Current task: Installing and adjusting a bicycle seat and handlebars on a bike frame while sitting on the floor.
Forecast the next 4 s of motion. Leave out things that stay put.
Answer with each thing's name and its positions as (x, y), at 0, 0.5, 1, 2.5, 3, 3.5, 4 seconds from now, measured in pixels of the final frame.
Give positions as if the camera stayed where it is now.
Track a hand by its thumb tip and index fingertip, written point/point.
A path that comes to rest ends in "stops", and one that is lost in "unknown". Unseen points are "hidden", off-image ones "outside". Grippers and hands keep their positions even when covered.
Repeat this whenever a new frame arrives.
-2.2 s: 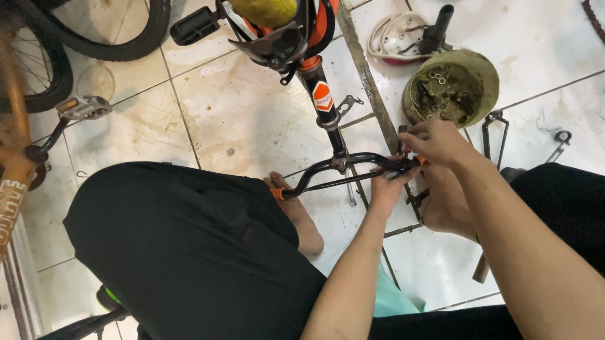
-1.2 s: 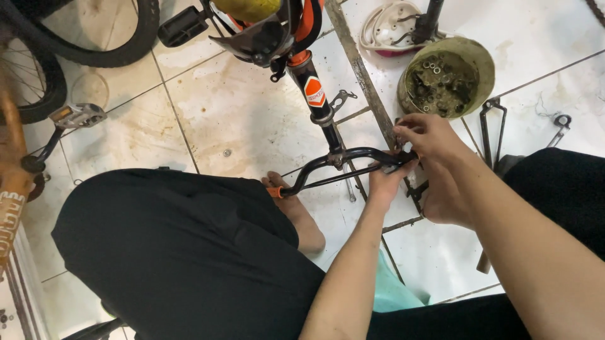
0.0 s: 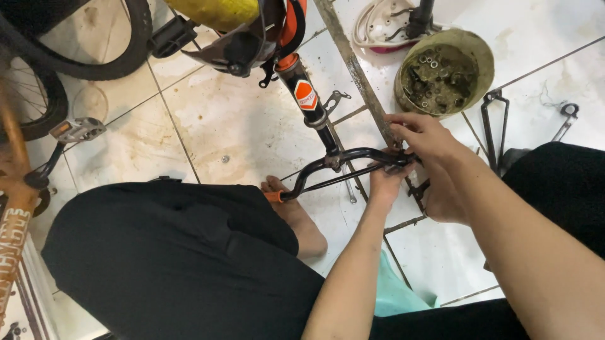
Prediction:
black and orange child's bicycle: (302, 90) (300, 98) (302, 98) (315, 98) stops
right hand: (388, 129)/(385, 119) (390, 139)/(395, 128) (412, 144)/(413, 141) (404, 148)/(407, 134) (398, 140)/(418, 148) (406, 137)/(411, 136) (404, 141)/(411, 132)

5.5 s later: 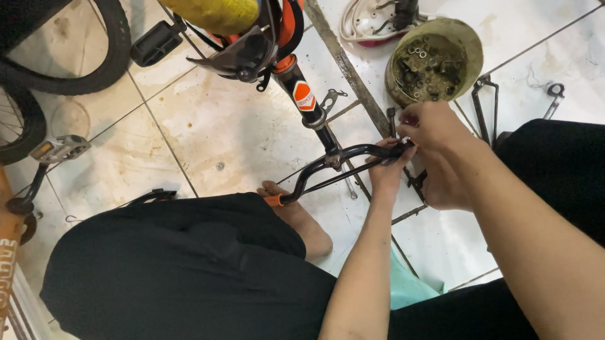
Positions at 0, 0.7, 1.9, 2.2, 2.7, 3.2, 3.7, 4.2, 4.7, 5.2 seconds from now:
black and orange child's bicycle: (301, 92) (299, 94) (298, 92) (300, 93) (301, 91) (300, 91) (301, 91) (298, 91) (293, 96) (288, 93)
left hand: (419, 148)/(400, 142) (413, 154)/(395, 145) (412, 151)/(396, 143) (413, 153)/(397, 145) (419, 148)/(401, 145) (418, 150)/(401, 144) (416, 151)/(399, 144) (416, 153)/(400, 143) (413, 155)/(396, 146) (400, 185)/(379, 162)
right hand: (399, 131)/(404, 122) (391, 136)/(406, 132) (394, 129)/(403, 128) (391, 129)/(403, 130) (398, 123)/(416, 126) (404, 136)/(403, 130) (410, 137)/(412, 135) (402, 135)/(410, 133) (395, 130)/(407, 135) (400, 117)/(410, 131)

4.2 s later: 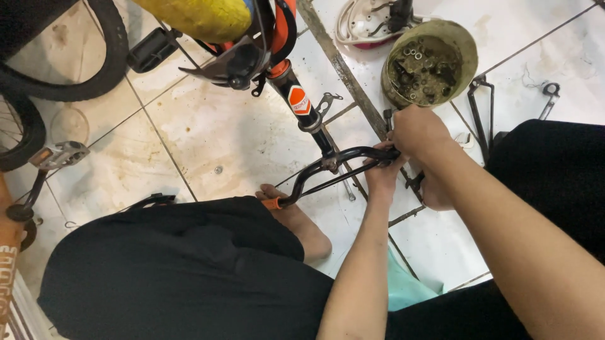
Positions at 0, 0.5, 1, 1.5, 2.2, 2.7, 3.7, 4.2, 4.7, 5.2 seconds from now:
black and orange child's bicycle: (295, 94) (290, 99) (285, 96) (283, 94) (283, 89) (283, 90) (281, 91) (280, 92) (282, 93) (296, 98)
small red-handled screwdriver: hidden hidden hidden hidden (399, 117) (399, 117) (397, 118) (398, 117) (399, 117) (389, 135)
left hand: (412, 155)/(396, 145) (409, 157)/(392, 148) (397, 186)/(375, 164) (383, 195)/(373, 165) (389, 186)/(374, 161) (396, 157)/(384, 156) (387, 141)/(377, 155) (386, 147)/(374, 156) (390, 148)/(376, 156) (399, 158)/(384, 169)
right hand: (398, 137)/(405, 135) (391, 132)/(403, 137) (396, 120)/(406, 133) (402, 109)/(412, 126) (397, 119)/(410, 131) (394, 123)/(410, 131) (392, 122)/(408, 132) (394, 123)/(409, 132) (393, 121)/(410, 133) (384, 137)/(397, 139)

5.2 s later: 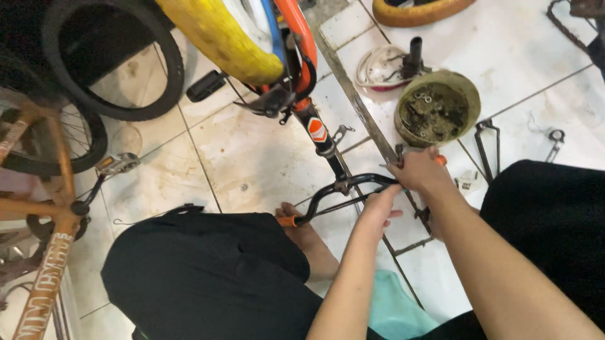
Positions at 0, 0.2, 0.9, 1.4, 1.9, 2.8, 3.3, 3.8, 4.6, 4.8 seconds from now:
black and orange child's bicycle: (315, 126) (314, 122) (282, 135) (253, 127) (257, 132) (272, 139) (281, 141) (274, 138) (322, 124) (320, 123)
small red-handled screwdriver: (396, 163) (391, 165) hidden hidden (384, 152) stops
left hand: (404, 185)/(392, 194) (377, 177)/(366, 184) (253, 122)/(167, 6) (247, 115)/(175, 31) (232, 119)/(190, 39) (173, 2)/(186, 3) (123, 1)/(165, 4) outside (308, 204)/(293, 179) (351, 229)/(317, 183)
right hand: (392, 164)/(405, 168) (392, 165)/(402, 168) (356, 97)/(361, 96) (281, 39)/(271, 21) (282, 40)/(282, 28) outside outside outside (329, 175)/(346, 180) (329, 176)/(345, 183)

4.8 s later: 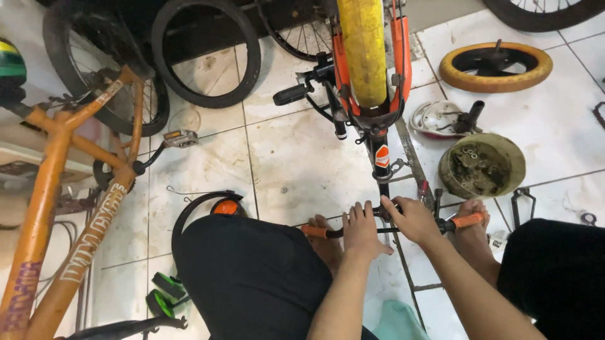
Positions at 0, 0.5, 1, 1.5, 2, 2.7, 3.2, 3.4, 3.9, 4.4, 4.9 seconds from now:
black and orange child's bicycle: (381, 153) (376, 152) (391, 146) (391, 126) (394, 92) (366, 66) (360, 43) (360, 40) (373, 18) (376, 7) (372, 11)
left hand: (390, 253)/(366, 203) (370, 235)/(367, 204) (373, 243)/(375, 211) (386, 249)/(387, 208) (398, 242)/(389, 189) (393, 227)/(375, 162) (369, 210)/(354, 135) (362, 208)/(347, 149) (389, 210)/(410, 169) (397, 207)/(404, 166) (394, 210)/(396, 189)
right hand: (384, 199)/(391, 211) (377, 225)/(397, 213) (382, 227)/(404, 226) (391, 219)/(416, 219) (401, 205)/(422, 200) (417, 210)/(423, 147) (389, 177)/(384, 127) (389, 176)/(383, 124) (407, 156)/(395, 93) (404, 154)/(398, 80) (391, 155)/(395, 82)

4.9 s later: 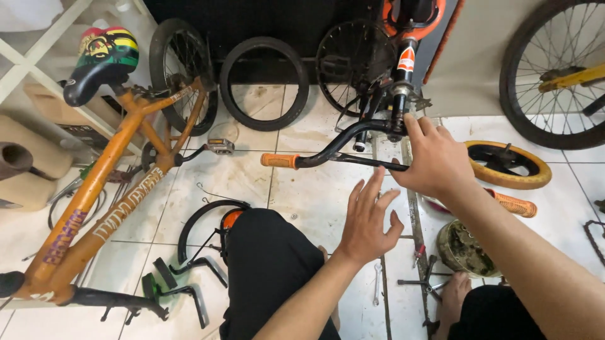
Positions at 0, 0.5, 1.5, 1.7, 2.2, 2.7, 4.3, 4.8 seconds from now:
black and orange child's bicycle: (406, 59) (403, 57) (399, 76) (401, 76) (414, 77) (428, 102) (406, 131) (420, 125)
left hand: (389, 211)/(396, 185) (366, 171)/(351, 159) (371, 154)/(363, 157) (369, 154)/(362, 160) (354, 162)/(344, 159) (343, 167)/(333, 167) (361, 181)/(346, 189) (395, 182)/(381, 196)
right hand: (396, 168)/(411, 117) (391, 167)/(407, 117) (384, 182)/(403, 136) (385, 182)/(407, 137) (397, 178)/(424, 134) (424, 165)/(453, 134) (481, 85)/(496, 94) (487, 73)/(498, 73)

